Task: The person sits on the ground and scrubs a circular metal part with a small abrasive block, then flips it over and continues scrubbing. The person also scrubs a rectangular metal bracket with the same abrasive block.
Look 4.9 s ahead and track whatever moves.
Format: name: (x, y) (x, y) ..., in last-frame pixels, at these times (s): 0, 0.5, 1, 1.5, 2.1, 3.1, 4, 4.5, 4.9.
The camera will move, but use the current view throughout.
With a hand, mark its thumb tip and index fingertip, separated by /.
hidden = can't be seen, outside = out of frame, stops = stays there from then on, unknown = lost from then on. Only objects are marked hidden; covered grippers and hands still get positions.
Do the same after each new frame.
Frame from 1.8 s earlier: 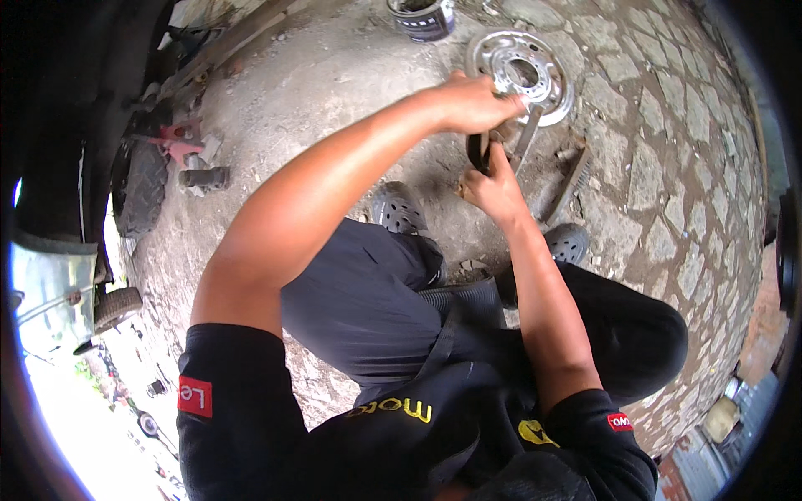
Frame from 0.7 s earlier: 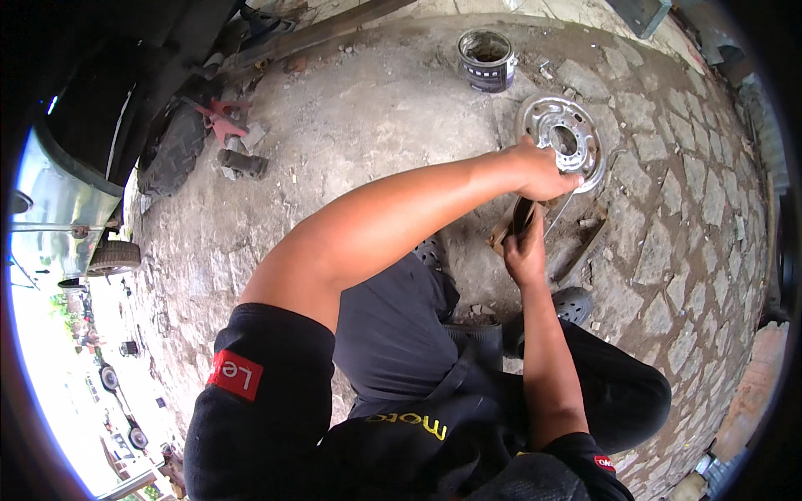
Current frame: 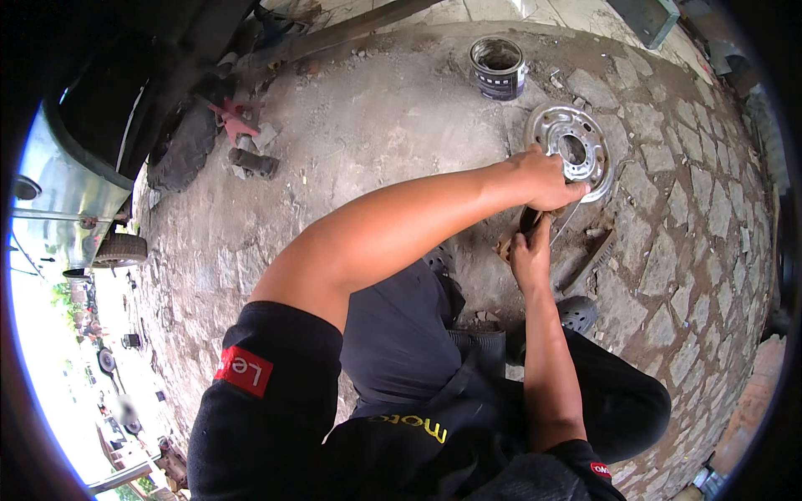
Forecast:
rusty metal pedal with bracket: (541, 215) (540, 215) (538, 213) (537, 214) (549, 212) (534, 231) (541, 237) (545, 234) (548, 235)
small brown piece of sandpaper: (536, 223) (534, 224) (535, 222) (531, 221) (531, 214) (504, 206) (514, 213) (520, 215) (527, 222)
left hand: (591, 196)/(549, 163) (593, 195)/(547, 161) (579, 209)/(544, 161) (575, 206)/(539, 160) (575, 209)/(540, 162) (530, 183)/(520, 129) (545, 193)/(539, 142) (547, 191)/(544, 142) (551, 200)/(549, 160)
right hand: (519, 238)/(536, 208) (518, 245)/(534, 210) (519, 243)/(539, 205) (517, 239)/(532, 207) (514, 237)/(534, 205) (491, 236)/(512, 203) (497, 235)/(523, 203) (500, 238)/(518, 211) (501, 243)/(526, 209)

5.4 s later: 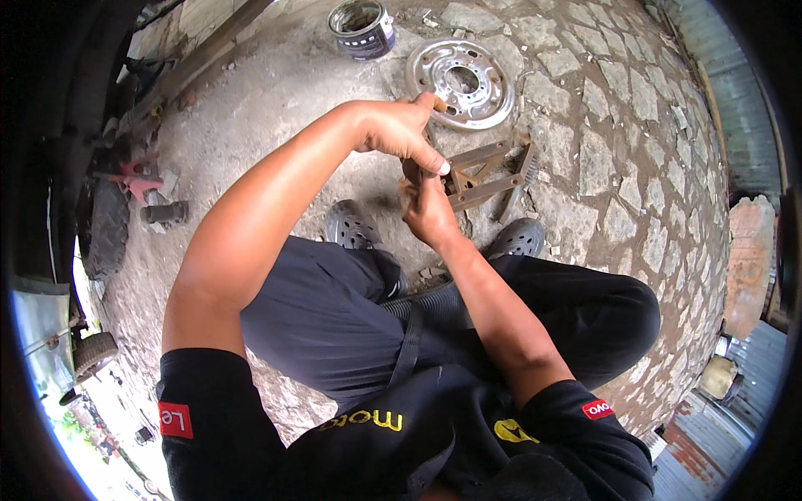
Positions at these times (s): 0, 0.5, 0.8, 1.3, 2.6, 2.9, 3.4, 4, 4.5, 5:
rusty metal pedal with bracket: (452, 173) (451, 175) (454, 172) (455, 169) (452, 168) (453, 165) (449, 164) (449, 170) (440, 184) (459, 203)
small brown piece of sandpaper: (425, 173) (430, 171) (431, 167) (432, 166) (429, 161) (430, 154) (424, 150) (412, 153) hidden hidden
left hand: (443, 173)/(435, 106) (438, 165)/(436, 103) (443, 162)/(439, 104) (444, 158)/(440, 102) (436, 152)/(431, 99) (440, 147)/(431, 95) (432, 143)/(426, 97) (420, 146)/(419, 102) (414, 173)/(395, 122) (438, 169)/(431, 136)
right hand: (412, 193)/(427, 154) (415, 193)/(430, 153) (407, 189)/(425, 150) (409, 189)/(425, 149) (415, 194)/(427, 160) (413, 192)/(427, 149) (408, 190)/(424, 151) (413, 192)/(422, 150) (396, 203)/(402, 163) (420, 216)/(427, 176)

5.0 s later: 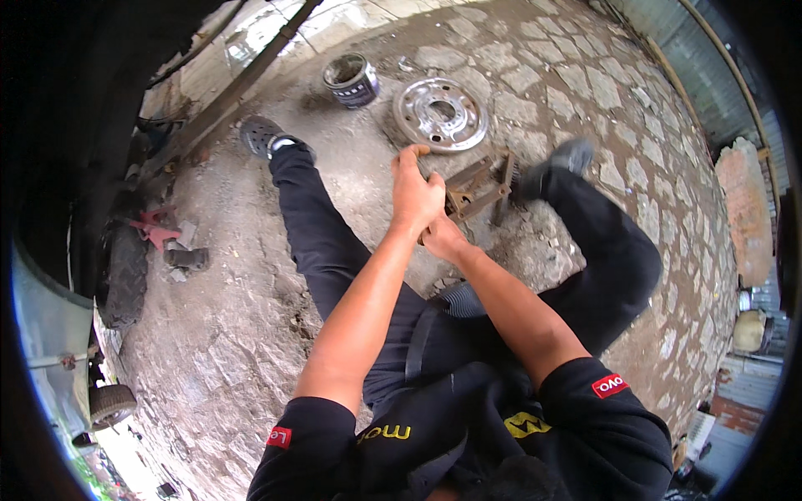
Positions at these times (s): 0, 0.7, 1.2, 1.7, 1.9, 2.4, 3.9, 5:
rusty metal pedal with bracket: (454, 200) (440, 205) (429, 208) (437, 204) (443, 203) (460, 196) (465, 193) (469, 196)
small brown piece of sandpaper: hidden (404, 194) (391, 208) (401, 203) (405, 205) (425, 197) (430, 198) (432, 201)
left hand: (431, 176)/(421, 150) (404, 181)/(392, 154) (384, 198)/(362, 166) (387, 191)/(384, 164) (392, 197)/(387, 166) (412, 205)/(405, 172) (421, 199)/(409, 181) (429, 204)/(419, 185)
right hand: (424, 230)/(425, 196) (415, 231)/(412, 190) (411, 245)/(400, 202) (405, 235)/(407, 200) (411, 233)/(413, 198) (433, 233)/(430, 193) (430, 248)/(432, 197) (437, 241)/(429, 203)

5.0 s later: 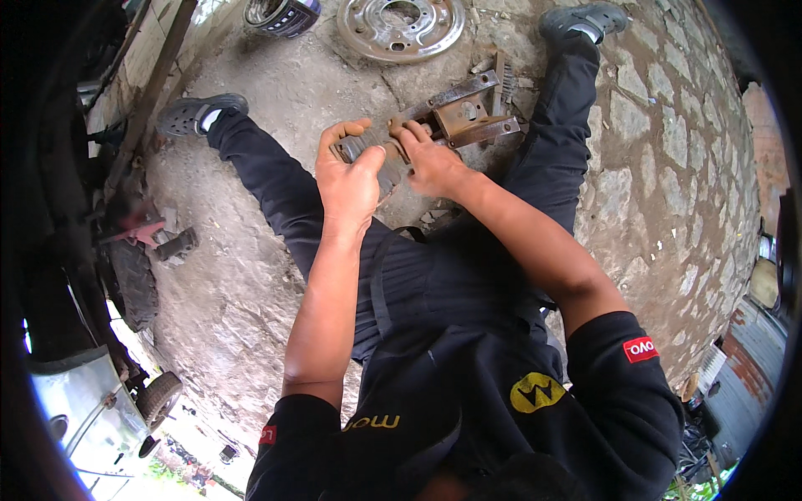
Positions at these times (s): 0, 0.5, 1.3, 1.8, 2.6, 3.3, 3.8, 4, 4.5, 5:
left hand: (378, 150)/(360, 128) (375, 146)/(359, 124) (378, 141)/(363, 119) (377, 141)/(364, 118) (376, 136)/(363, 114) (379, 137)/(365, 114) (385, 133)/(369, 108) (382, 130)/(372, 106) (389, 124)/(376, 99) (383, 125)/(370, 102)

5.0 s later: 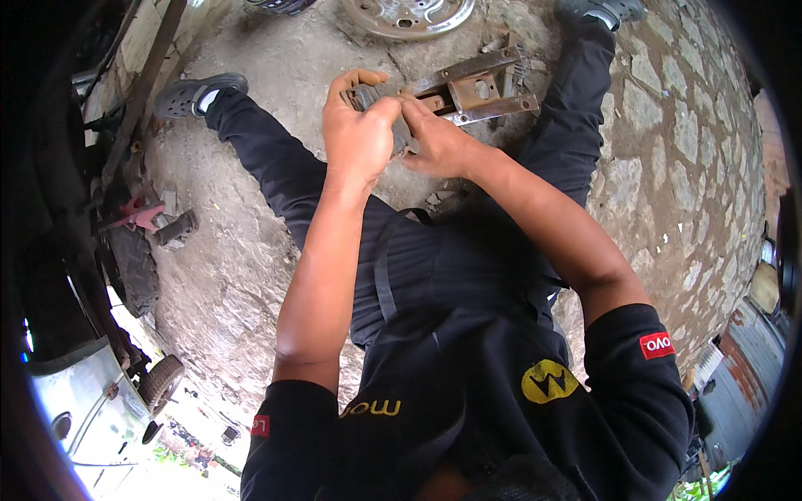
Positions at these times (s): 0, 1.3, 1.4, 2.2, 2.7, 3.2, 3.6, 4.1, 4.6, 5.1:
left hand: (390, 104)/(378, 79) (389, 99)/(377, 77) (387, 96)/(377, 74) (379, 98)/(365, 75) (380, 95)/(369, 74) (375, 90)/(364, 72) (374, 90)/(364, 71) (370, 90)/(358, 71) (370, 83)/(359, 65) (375, 82)/(365, 60)
right hand: (415, 148)/(401, 100) (423, 162)/(410, 96) (423, 159)/(417, 95) (414, 161)/(409, 97) (415, 159)/(414, 96) (407, 163)/(401, 96) (409, 157)/(405, 94) (408, 160)/(403, 94) (409, 151)/(408, 88) (408, 157)/(401, 89)

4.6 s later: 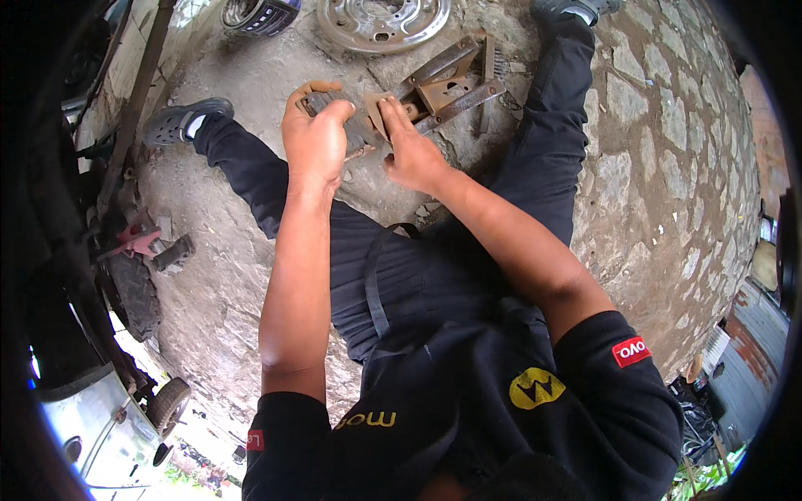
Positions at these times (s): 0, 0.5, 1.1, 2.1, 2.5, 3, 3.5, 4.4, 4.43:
small brown piece of sandpaper: (377, 108) (384, 111) (365, 113) (366, 110) (371, 109) (372, 121) (368, 122) (371, 118) (371, 114)
left hand: (346, 104)/(335, 87) (350, 102)/(339, 81) (341, 109)/(332, 88) (341, 117)/(331, 95) (340, 120)/(330, 97) (346, 125)/(334, 101) (349, 128)/(336, 104) (356, 123)/(347, 99) (356, 121)/(347, 96)
right hand: (392, 166)/(387, 103) (392, 173)/(380, 105) (381, 174)/(363, 110) (383, 172)/(361, 114) (388, 157)/(372, 106) (392, 155)/(371, 117) (395, 149)/(368, 119) (384, 162)/(357, 117) (384, 159)/(357, 115)

